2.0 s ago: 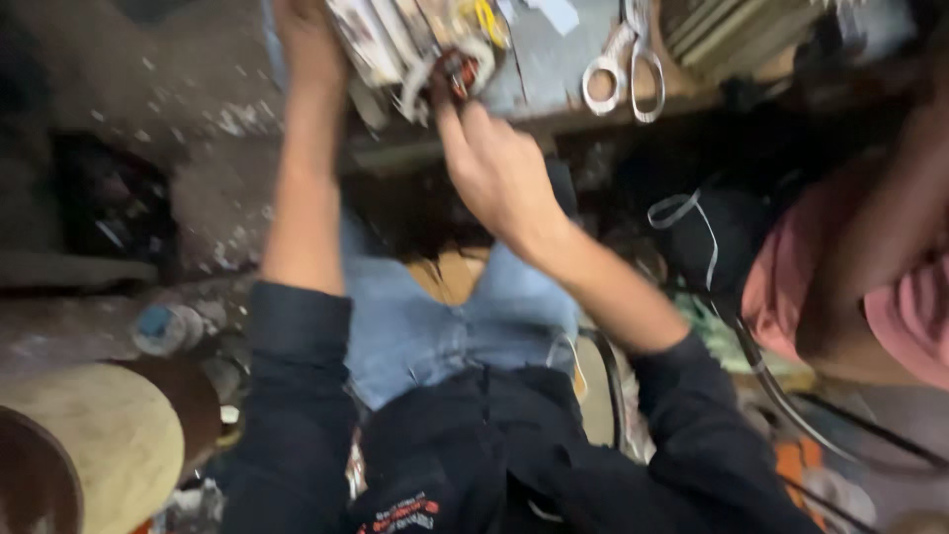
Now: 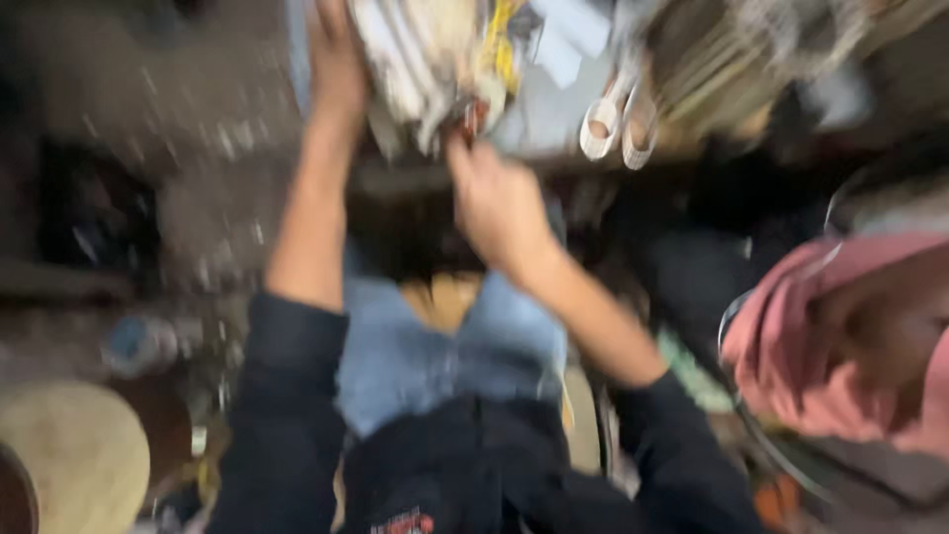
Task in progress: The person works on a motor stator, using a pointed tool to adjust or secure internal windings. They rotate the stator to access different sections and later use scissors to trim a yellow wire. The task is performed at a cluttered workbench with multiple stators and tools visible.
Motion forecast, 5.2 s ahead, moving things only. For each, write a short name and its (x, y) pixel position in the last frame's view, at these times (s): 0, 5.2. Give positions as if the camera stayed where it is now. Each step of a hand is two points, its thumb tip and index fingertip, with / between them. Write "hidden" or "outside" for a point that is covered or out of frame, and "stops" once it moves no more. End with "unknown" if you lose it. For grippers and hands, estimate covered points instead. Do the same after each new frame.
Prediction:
right hand: (470, 181)/(460, 138) (516, 219)/(490, 146)

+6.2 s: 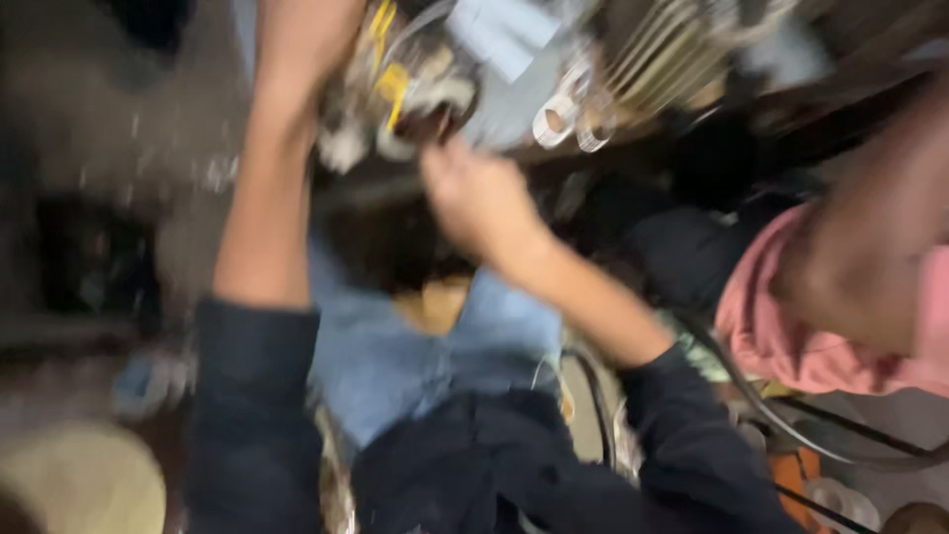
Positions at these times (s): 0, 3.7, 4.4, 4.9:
motor stator with copper windings and yellow wire: (400, 82) (388, 62) hidden hidden
thin pointed tool with dark handle: hidden (424, 132) (403, 133) (405, 145)
left hand: outside/(341, 6) outside unknown
right hand: (443, 174)/(441, 165) (441, 171)/(424, 128) (448, 194)/(401, 136) (435, 201)/(394, 144)

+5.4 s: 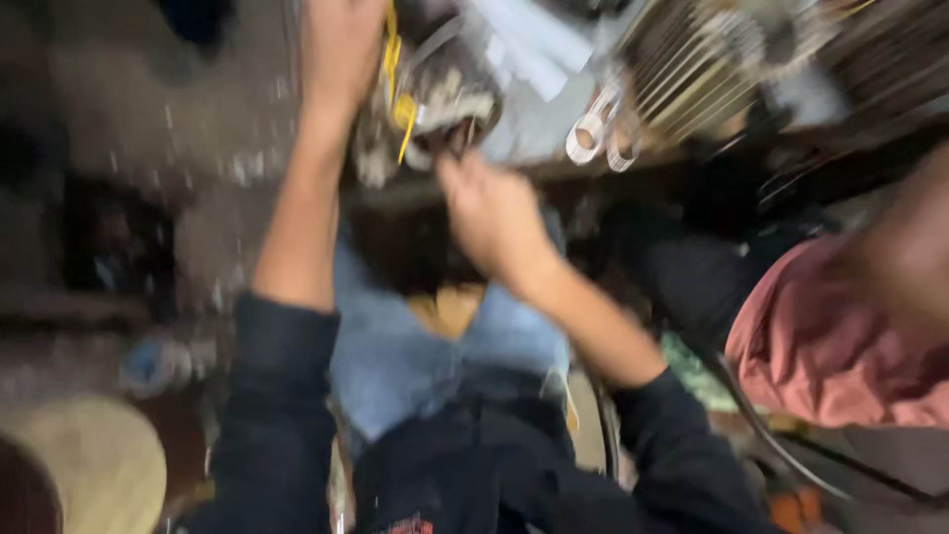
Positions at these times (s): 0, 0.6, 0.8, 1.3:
motor stator with copper windings and yellow wire: (430, 96) (415, 74) (431, 94) (443, 93)
thin pointed tool with dark handle: (511, 146) (596, 108) (537, 69) (533, 84)
left hand: outside/(367, 17) outside outside (428, 148)/(392, 125)
right hand: (462, 185)/(448, 169) (583, 136)/(593, 105) (529, 94)/(536, 56) (514, 120)/(528, 90)

